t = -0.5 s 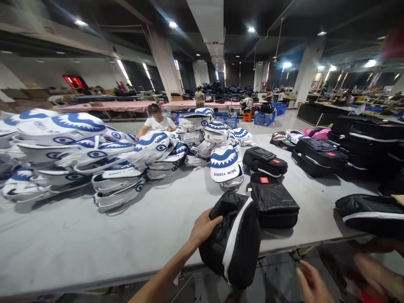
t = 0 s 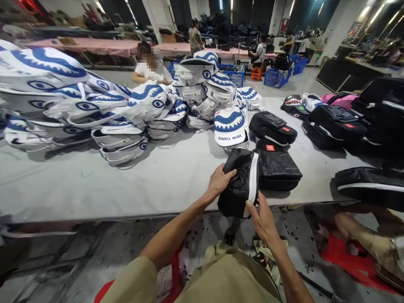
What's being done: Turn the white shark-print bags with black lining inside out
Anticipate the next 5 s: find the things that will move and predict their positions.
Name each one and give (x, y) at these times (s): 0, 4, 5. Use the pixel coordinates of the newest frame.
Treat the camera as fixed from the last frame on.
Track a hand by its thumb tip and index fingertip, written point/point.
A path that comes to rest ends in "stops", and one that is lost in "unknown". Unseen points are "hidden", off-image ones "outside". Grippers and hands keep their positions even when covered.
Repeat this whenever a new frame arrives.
shark-print bag with black lining: (240, 183) (249, 174) (250, 170)
left hand: (235, 170)/(232, 169) (245, 163)/(240, 162) (252, 161)/(242, 164)
right hand: (249, 200)/(252, 188) (299, 198)/(304, 179) (259, 202)/(262, 188)

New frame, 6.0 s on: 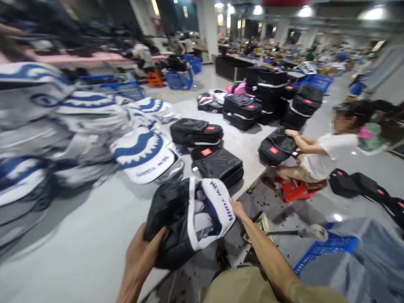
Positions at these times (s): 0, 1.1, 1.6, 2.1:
shark-print bag with black lining: (188, 219) (201, 227) (234, 250) (290, 263)
left hand: (165, 226)/(160, 226) (160, 244)/(160, 238) (219, 221)/(219, 209) (285, 227)/(280, 204)
right hand: (231, 196)/(230, 206) (240, 199)/(241, 209) (234, 233)/(222, 224) (312, 249)/(303, 242)

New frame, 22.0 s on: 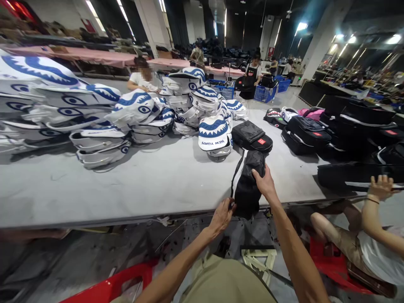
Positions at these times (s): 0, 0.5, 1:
left hand: (234, 205)/(234, 203) (237, 192)/(237, 192) (242, 189)/(240, 189)
right hand: (254, 170)/(262, 162) (261, 173)/(267, 164) (262, 175)/(268, 166)

